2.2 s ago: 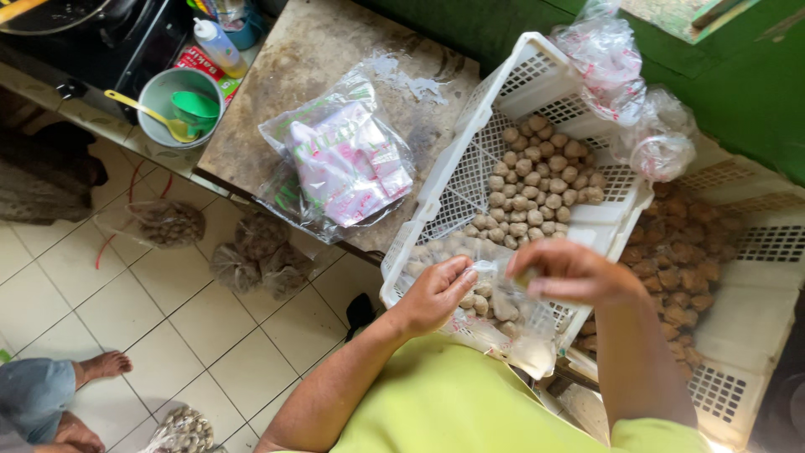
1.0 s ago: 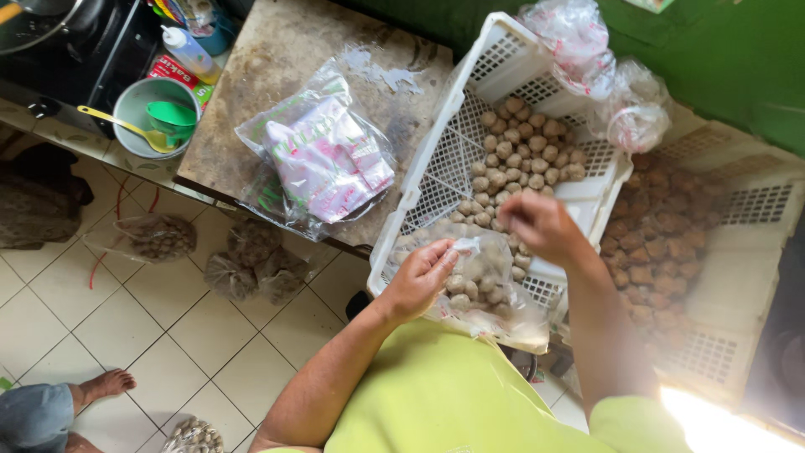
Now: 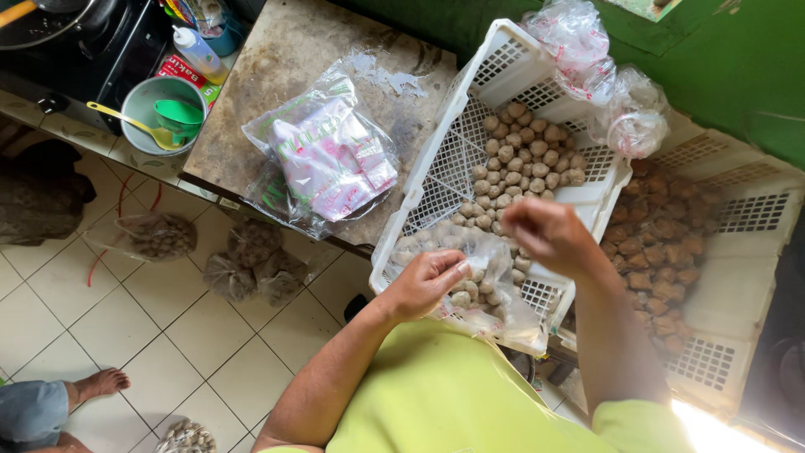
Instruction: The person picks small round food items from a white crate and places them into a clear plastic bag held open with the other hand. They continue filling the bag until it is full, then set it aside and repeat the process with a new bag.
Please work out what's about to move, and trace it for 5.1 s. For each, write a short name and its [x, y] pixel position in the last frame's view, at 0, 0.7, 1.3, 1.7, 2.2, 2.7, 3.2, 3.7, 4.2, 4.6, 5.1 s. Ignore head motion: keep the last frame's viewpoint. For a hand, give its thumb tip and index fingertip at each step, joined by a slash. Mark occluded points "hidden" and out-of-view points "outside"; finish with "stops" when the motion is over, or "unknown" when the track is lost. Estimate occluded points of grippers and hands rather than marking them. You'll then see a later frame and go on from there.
left hand: [468, 268]/[469, 279] [461, 258]/[475, 253] [463, 263]/[473, 267] [459, 256]/[475, 251] [460, 263]/[467, 272] [455, 260]/[462, 268] [458, 248]/[473, 247] [460, 247]/[473, 250] [457, 250]/[469, 252] [455, 253]/[465, 259] [451, 254]/[466, 253]
right hand: [501, 228]/[501, 226] [500, 234]/[489, 216] [480, 182]/[471, 167] [495, 295]/[477, 280] [522, 273]/[510, 262] [504, 165]/[500, 151] [496, 287]/[479, 269] [477, 148]/[468, 142] [487, 293]/[477, 276] [506, 171]/[512, 157] [503, 272]/[490, 253]

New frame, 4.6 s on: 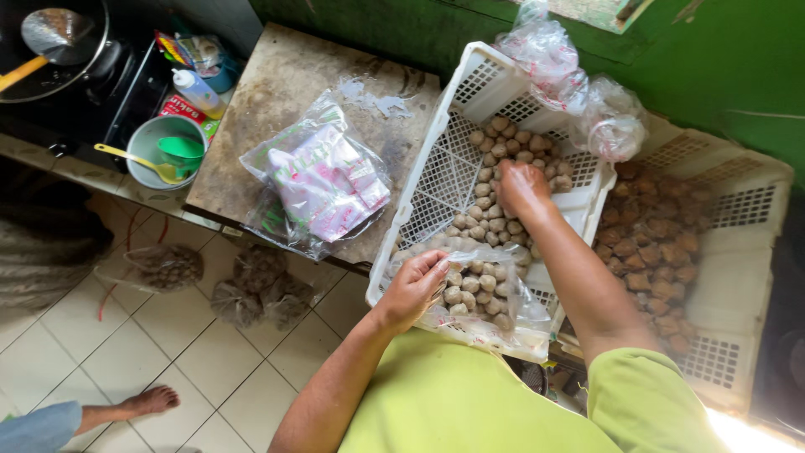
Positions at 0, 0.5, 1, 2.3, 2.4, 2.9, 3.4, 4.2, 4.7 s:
left hand: [448, 265]/[459, 271] [445, 267]/[459, 265] [444, 273]/[455, 274] [472, 288]/[471, 295] [471, 288]/[468, 297] [456, 271]/[470, 267] [455, 261]/[467, 260] [460, 265]/[472, 268] [454, 246]/[467, 244]
right hand: [495, 182]/[500, 169] [495, 281]/[481, 263] [476, 179]/[479, 171] [432, 230]/[428, 214] [438, 227]/[435, 215] [482, 296]/[478, 282] [567, 182]/[567, 176] [571, 185]/[563, 177] [574, 164]/[595, 150]

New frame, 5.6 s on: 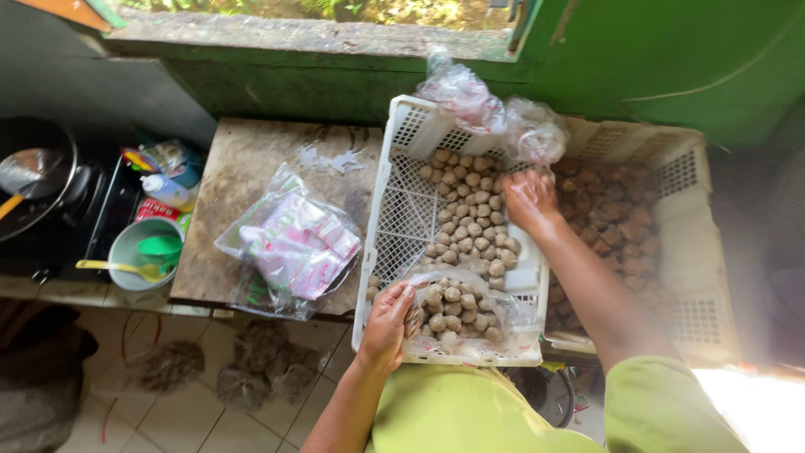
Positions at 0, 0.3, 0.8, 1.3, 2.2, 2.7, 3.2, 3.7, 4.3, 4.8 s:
clear plastic bag of meatballs: [459, 311] [453, 312] [437, 323] [454, 310] stops
right hand: [503, 191]/[501, 185] [499, 186]/[498, 181] [451, 330]/[434, 324] [467, 188]/[471, 175] [462, 189]/[453, 181] [424, 230]/[422, 225] [456, 201]/[455, 192] [443, 189]/[442, 176] [446, 233]/[433, 222] [461, 173]/[460, 147]

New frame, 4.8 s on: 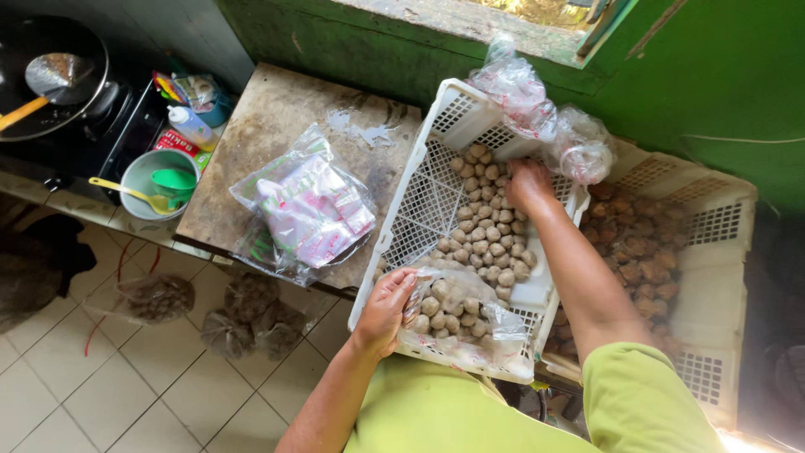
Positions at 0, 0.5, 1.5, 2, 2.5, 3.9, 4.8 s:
right hand: [496, 173]/[501, 146] [465, 304]/[450, 292] [467, 229]/[464, 218] [508, 210]/[514, 193] [497, 224]/[496, 215] [486, 238]/[484, 233] [579, 363]/[594, 348]

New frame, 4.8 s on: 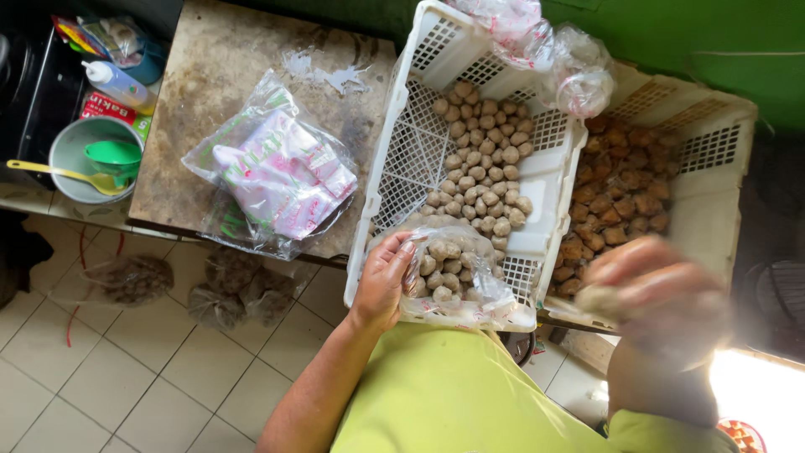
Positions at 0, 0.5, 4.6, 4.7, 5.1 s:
clear plastic bag of meatballs: [448, 269] [440, 272] [193, 348] stops
left hand: [412, 245]/[422, 239] [397, 281]/[399, 245] [289, 344]/[289, 342] [326, 332]/[325, 329] [335, 318]/[334, 311]
right hand: [595, 315]/[615, 301] [512, 287]/[474, 286] unknown

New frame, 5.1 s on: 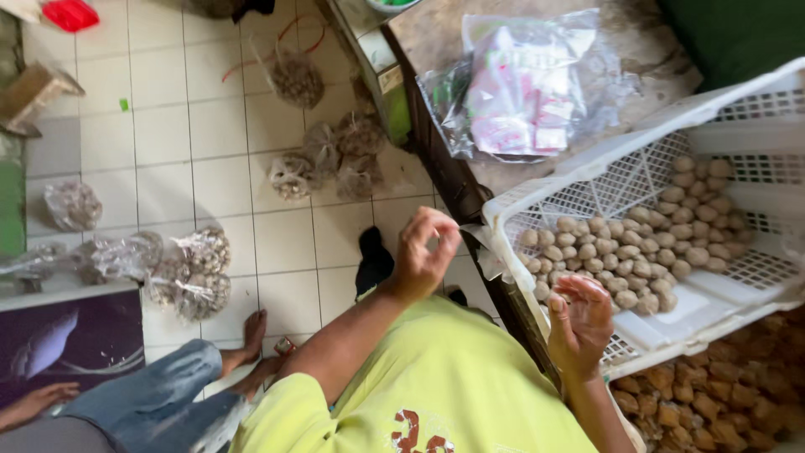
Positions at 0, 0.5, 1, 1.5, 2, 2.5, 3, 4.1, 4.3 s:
clear plastic bag with red print: hidden outside outside outside outside [656, 279] [627, 277] [570, 285] [573, 282]
left hand: [456, 244]/[459, 238] outside [522, 398]/[536, 397] [593, 293]/[590, 280] [579, 263]/[576, 245] [636, 264]/[632, 190] [589, 331]/[596, 276] [572, 290]/[554, 276] [534, 259]/[542, 244]
right hand: [554, 301]/[574, 284] [583, 329]/[607, 321] [595, 333]/[628, 328] [743, 297]/[744, 294] outside [687, 325]/[677, 295] [646, 335]/[655, 317] [574, 298]/[580, 286] [602, 306]/[601, 307]

